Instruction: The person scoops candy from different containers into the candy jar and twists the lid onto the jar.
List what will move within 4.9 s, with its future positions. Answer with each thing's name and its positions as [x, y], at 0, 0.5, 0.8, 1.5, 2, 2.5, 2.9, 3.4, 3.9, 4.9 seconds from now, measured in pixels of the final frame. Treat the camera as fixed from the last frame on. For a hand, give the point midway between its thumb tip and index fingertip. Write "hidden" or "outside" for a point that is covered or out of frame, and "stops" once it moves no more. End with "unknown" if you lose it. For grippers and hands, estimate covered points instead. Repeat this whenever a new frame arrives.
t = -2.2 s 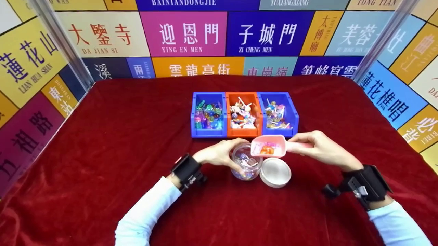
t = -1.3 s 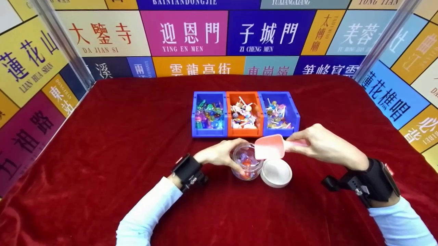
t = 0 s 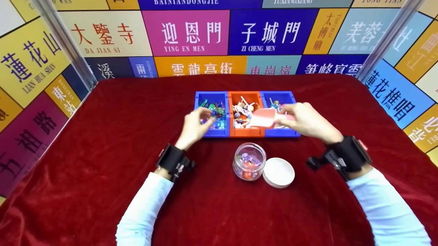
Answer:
pink plastic scoop: [267, 118] [255, 115] [254, 116] [249, 116] [252, 115] [249, 114] [242, 114] [247, 113] [258, 118] [251, 119]
left hand: [218, 114] [202, 109] stops
right hand: [280, 116] [264, 110] [264, 108] [255, 109] [263, 111] [263, 108] [253, 109] [259, 107] stops

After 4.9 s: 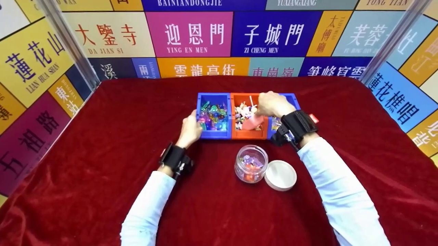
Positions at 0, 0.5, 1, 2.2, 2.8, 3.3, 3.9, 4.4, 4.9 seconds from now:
pink plastic scoop: [253, 122] [251, 118] [251, 117] [249, 118] [250, 119] [249, 119] [255, 114] [261, 113] [272, 120]
left hand: [204, 113] [204, 114] [204, 113] [204, 113] [204, 114] [203, 113] [204, 114] [205, 110] [224, 108]
right hand: [264, 109] [262, 111] [262, 108] [261, 118] [261, 118] [261, 120] [267, 118] [274, 118] [288, 124]

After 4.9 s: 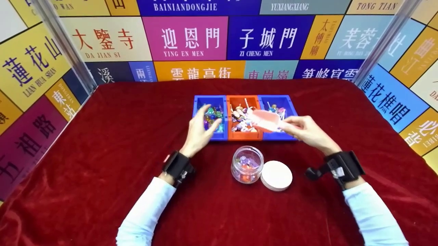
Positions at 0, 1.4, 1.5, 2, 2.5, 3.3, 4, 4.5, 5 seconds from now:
pink plastic scoop: [267, 121] [269, 153] [269, 153] [272, 152] [271, 150] [260, 137] [264, 153] [266, 147] [289, 119]
left hand: [220, 109] [250, 157] [251, 157] [250, 157] [249, 157] [248, 159] [248, 159] [248, 159] [232, 127]
right hand: [283, 125] [289, 154] [289, 154] [288, 153] [290, 154] [277, 137] [280, 150] [284, 146] [303, 120]

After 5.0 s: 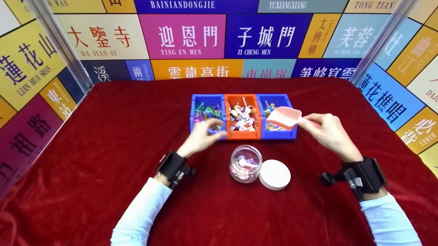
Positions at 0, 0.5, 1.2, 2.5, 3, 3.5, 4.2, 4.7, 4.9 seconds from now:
pink plastic scoop: [287, 118] [288, 117] [281, 120] [277, 114] [276, 114] [277, 115] [284, 115] [283, 119] [279, 125]
left hand: [230, 126] [200, 111] [197, 113] [199, 114] [198, 114] [198, 115] [199, 111] [224, 111] [235, 119]
right hand: [301, 118] [301, 116] [294, 118] [284, 117] [284, 117] [286, 119] [295, 121] [297, 125] [296, 130]

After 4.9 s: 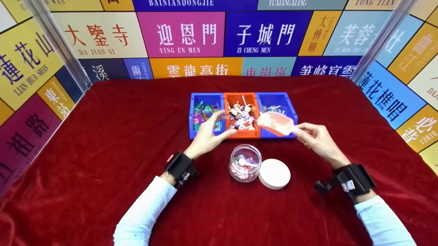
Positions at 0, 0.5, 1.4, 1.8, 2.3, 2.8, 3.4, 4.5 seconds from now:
pink plastic scoop: [279, 124] [270, 143] [269, 147] [269, 147] [270, 148] [269, 147] [266, 131] [249, 119]
left hand: [234, 118] [247, 142] [247, 155] [248, 155] [247, 155] [248, 156] [236, 141] [196, 114]
right hand: [296, 129] [289, 143] [287, 145] [285, 147] [285, 147] [285, 148] [282, 133] [261, 116]

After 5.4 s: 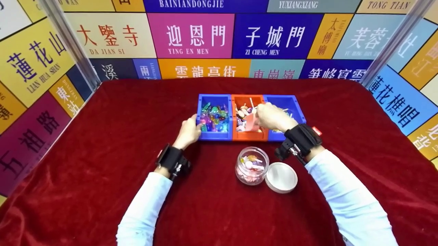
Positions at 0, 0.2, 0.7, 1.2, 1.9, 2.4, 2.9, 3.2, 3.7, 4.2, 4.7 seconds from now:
pink plastic scoop: [252, 122] [253, 122] [252, 123] [251, 119] [250, 116] [250, 115] [248, 118] [249, 119] [253, 117] [259, 118] [265, 122]
left hand: [204, 116] [204, 116] [205, 117] [204, 117] [203, 116] [203, 117] [203, 116] [203, 117] [204, 117] [208, 111] [226, 110]
right hand: [263, 118] [265, 119] [259, 118] [264, 118] [259, 116] [260, 114] [258, 119] [258, 122] [264, 121] [273, 123] [279, 126]

